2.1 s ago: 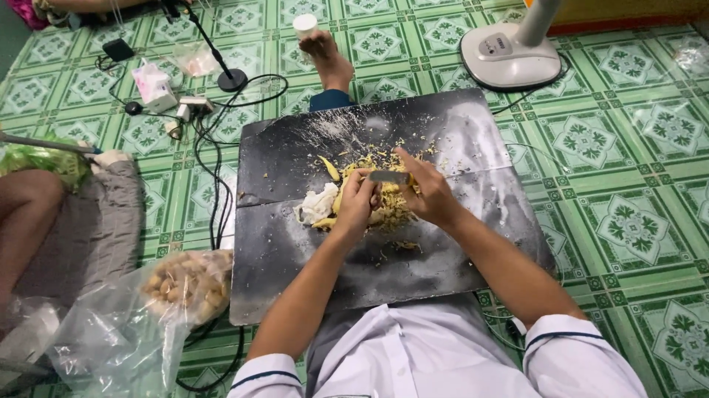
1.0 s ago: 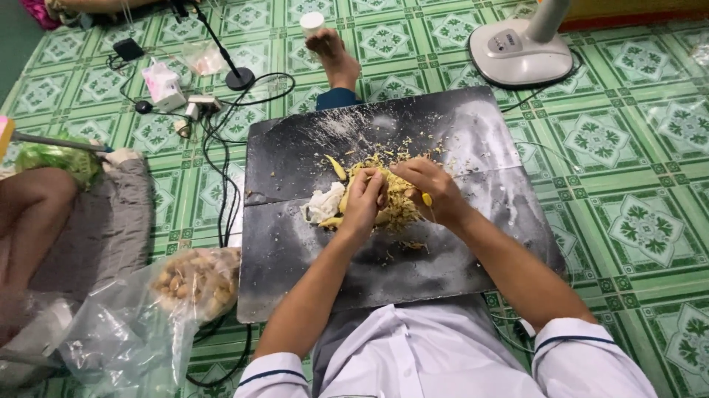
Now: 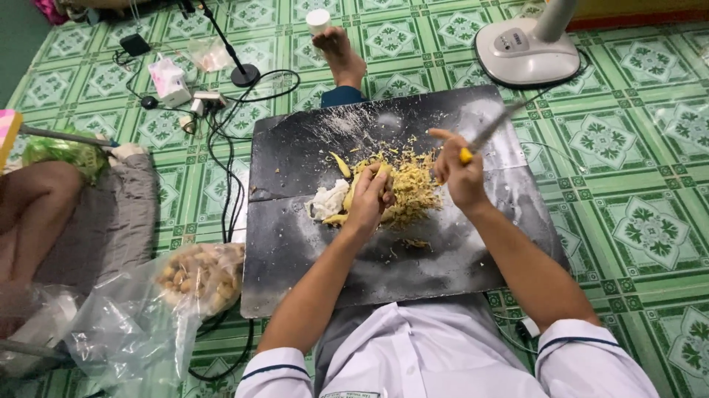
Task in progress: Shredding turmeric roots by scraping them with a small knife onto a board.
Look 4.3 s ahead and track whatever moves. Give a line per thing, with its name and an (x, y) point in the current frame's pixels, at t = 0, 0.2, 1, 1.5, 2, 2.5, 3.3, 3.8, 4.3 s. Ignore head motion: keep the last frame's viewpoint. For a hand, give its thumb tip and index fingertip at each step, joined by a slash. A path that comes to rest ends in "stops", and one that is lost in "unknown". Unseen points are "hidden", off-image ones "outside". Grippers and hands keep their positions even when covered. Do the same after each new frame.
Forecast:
small knife with yellow handle: (481, 139) (473, 145) (435, 161) (393, 171) (385, 172) (387, 166) (384, 177) stops
left hand: (382, 172)/(386, 164) (382, 172)/(386, 163) (387, 181)/(387, 167) (385, 181)/(390, 169) (384, 181)/(394, 174) (383, 174)/(397, 178) (383, 174)/(391, 172) (380, 175)/(389, 168) (378, 173)/(386, 160)
right hand: (456, 140)/(433, 131) (451, 145)/(428, 137) (421, 161)/(421, 135) (399, 185)/(403, 144) (398, 184)/(390, 156) (402, 177)/(393, 158) (399, 190)/(394, 156) (399, 189)/(394, 157) (398, 184)/(394, 151)

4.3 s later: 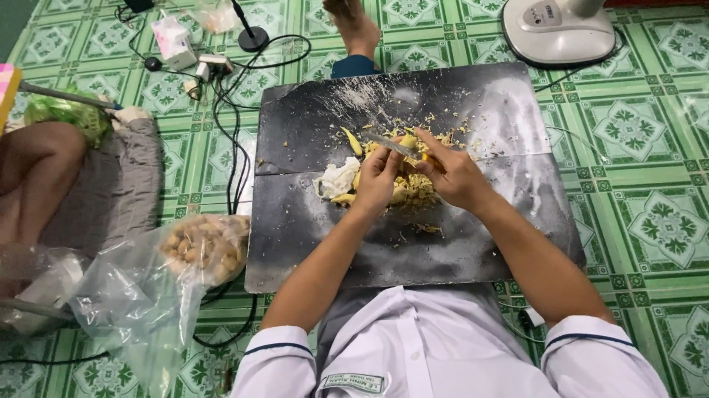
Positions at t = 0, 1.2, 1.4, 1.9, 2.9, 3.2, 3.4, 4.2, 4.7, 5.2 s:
small knife with yellow handle: (405, 151) (409, 142) (406, 148) (409, 147) (408, 150) (407, 149) (406, 147) (419, 131) (406, 156) (404, 151)
left hand: (395, 151)/(404, 138) (407, 157)/(408, 143) (409, 156)/(409, 144) (412, 157)/(411, 146) (426, 165)/(408, 178) (422, 164)/(409, 177) (421, 164)/(408, 176) (406, 159)/(404, 141) (410, 170)/(408, 149) (414, 165)/(409, 173)
right hand: (417, 164)/(415, 128) (422, 155)/(414, 138) (420, 161)/(415, 133) (420, 160)/(417, 137) (419, 162)/(414, 141) (419, 161)/(412, 141) (420, 157)/(415, 137) (436, 144)/(429, 123) (418, 163)/(412, 134) (419, 161)/(411, 141)

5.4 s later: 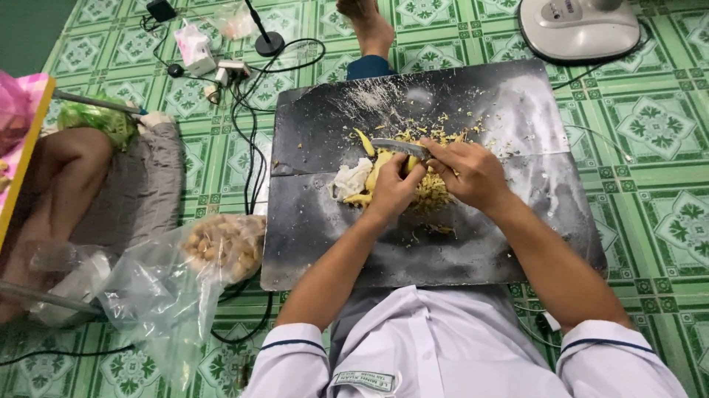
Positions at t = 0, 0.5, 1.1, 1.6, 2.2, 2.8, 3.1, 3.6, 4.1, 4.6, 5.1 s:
small knife with yellow handle: (414, 150) (431, 134) (413, 151) (414, 154) (414, 157) (411, 155) (414, 156) (416, 149) (417, 155) (412, 147) (413, 143)
left hand: (423, 165)/(419, 173) (420, 156)/(412, 134) (421, 162)/(416, 151) (421, 161)/(419, 157) (418, 163)/(417, 149) (417, 163)/(415, 144) (418, 163)/(419, 152) (421, 163)/(420, 158) (419, 161)/(417, 166) (419, 162)/(417, 166) (422, 161)/(420, 159)
right hand: (430, 161)/(422, 140) (442, 151)/(442, 116) (427, 162)/(423, 131) (426, 165)/(423, 132) (427, 166)/(420, 136) (425, 167)/(420, 137) (429, 163)/(420, 139) (433, 155)/(420, 133) (430, 161)/(420, 137) (427, 159)/(418, 135) (429, 155)/(424, 135)

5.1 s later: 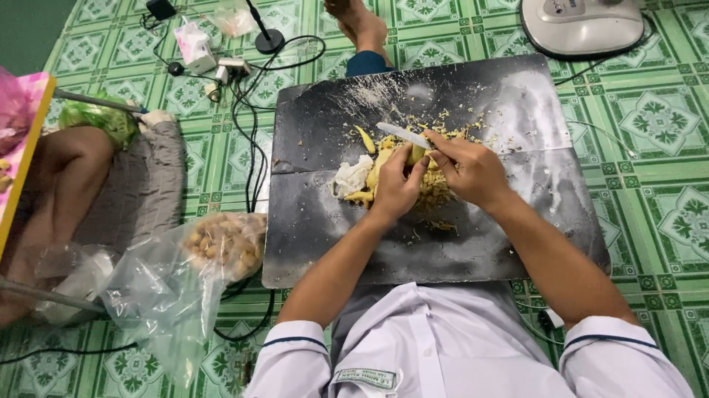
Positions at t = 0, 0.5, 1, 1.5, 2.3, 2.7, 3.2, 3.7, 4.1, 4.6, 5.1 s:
small knife with yellow handle: (417, 138) (417, 136) (466, 126) (468, 134) (492, 116) (440, 137) (440, 129) (414, 153) (411, 156) (432, 132) (407, 161)
peeled yellow turmeric root: (418, 153) (417, 149) (410, 142) (403, 148) (405, 153) (397, 148) (393, 148) (401, 163) (406, 163) (407, 161) (405, 167)
left hand: (425, 157)/(424, 155) (425, 154)/(419, 142) (418, 148)/(411, 133) (412, 143)/(415, 141) (407, 141)/(414, 167) (387, 135)/(404, 150) (381, 133)/(399, 149) (400, 148)/(406, 166) (403, 146)/(404, 171) (403, 146)/(403, 172) (405, 151)/(400, 178)
right hand: (433, 151)/(427, 131) (431, 150)/(426, 131) (456, 130)/(443, 115) (454, 166)/(443, 170) (463, 131)/(442, 118) (434, 169)/(427, 131) (441, 153)/(438, 122) (428, 163)/(422, 122) (426, 162)/(412, 134) (446, 149)/(428, 125) (425, 167)/(412, 141)

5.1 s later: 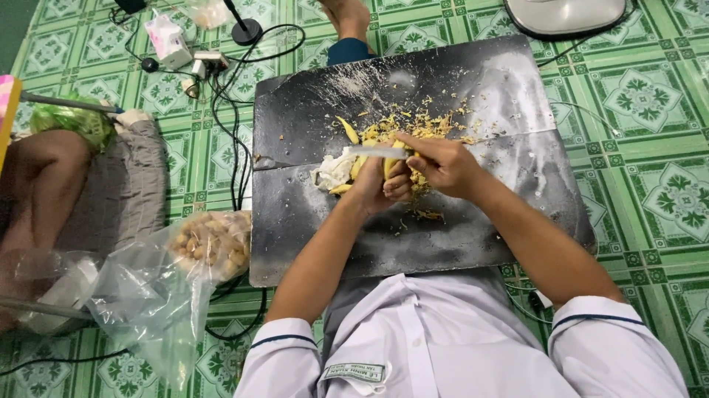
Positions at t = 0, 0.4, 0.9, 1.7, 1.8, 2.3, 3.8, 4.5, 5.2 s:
left hand: (391, 142)/(387, 171) (388, 134)/(390, 166) (396, 135)/(400, 158) (397, 135)/(400, 162) (399, 133)/(399, 161) (396, 134)/(398, 164) (390, 128)/(399, 167) (398, 134)/(413, 136) (393, 133)/(407, 150)

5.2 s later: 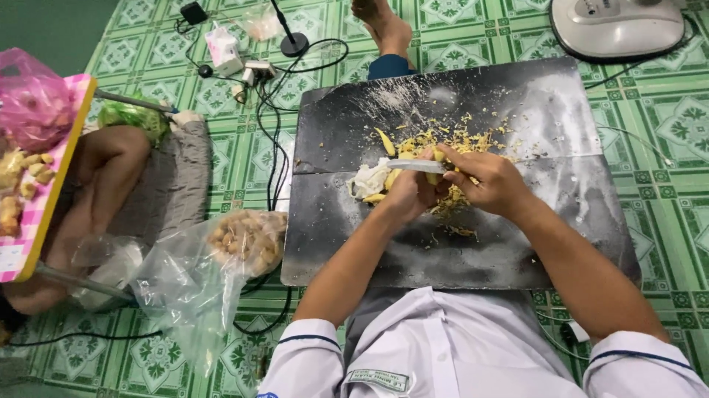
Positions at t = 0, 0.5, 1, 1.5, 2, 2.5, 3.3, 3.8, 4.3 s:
small knife with yellow handle: (431, 167) (429, 166) (433, 160) (431, 160) (431, 162) (537, 188) (429, 155) (431, 158) (431, 163)
peeled yellow turmeric root: (435, 167) (434, 168) (434, 172) (432, 173) (434, 170) (421, 156) (430, 161) stops
left hand: (427, 145)/(440, 162) (427, 146)/(443, 163) (430, 150)/(442, 169) (429, 152)/(439, 167) (427, 149)/(438, 166) (417, 142)/(430, 158) (423, 150)/(432, 138) (425, 142)/(430, 150) (426, 148)/(428, 157)
right hand: (445, 173)/(439, 144) (446, 174)/(438, 146) (448, 168)/(437, 147) (446, 165)/(436, 143) (447, 168)/(436, 142) (550, 197)/(500, 179) (445, 167)/(438, 136) (444, 167)/(438, 144) (443, 171)/(437, 144)

